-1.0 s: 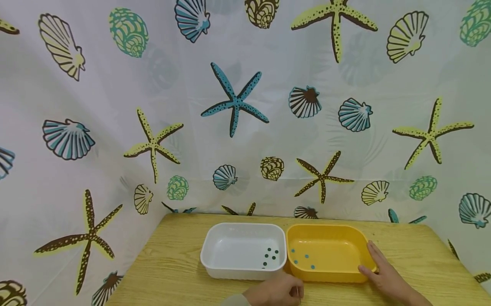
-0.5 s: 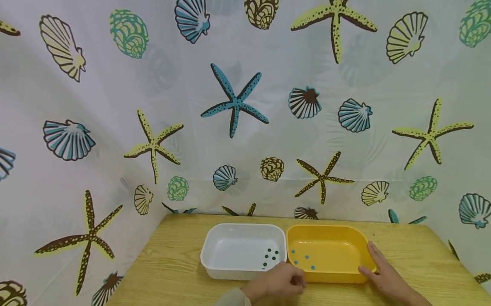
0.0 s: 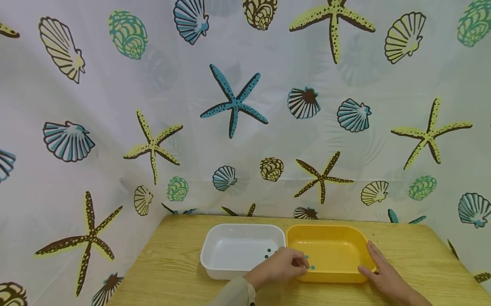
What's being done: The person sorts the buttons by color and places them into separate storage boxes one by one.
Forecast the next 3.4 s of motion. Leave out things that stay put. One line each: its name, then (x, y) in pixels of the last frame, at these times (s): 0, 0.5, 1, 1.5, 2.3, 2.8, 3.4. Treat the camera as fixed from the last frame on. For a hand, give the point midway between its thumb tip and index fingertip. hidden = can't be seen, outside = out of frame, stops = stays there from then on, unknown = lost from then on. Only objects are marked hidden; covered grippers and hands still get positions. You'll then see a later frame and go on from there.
small blue button: hidden (310, 256) (308, 248) (308, 245) (308, 241) (306, 238) (302, 253)
left hand: (289, 259) (291, 247) (290, 240) (290, 237) (290, 232) (288, 229) unknown

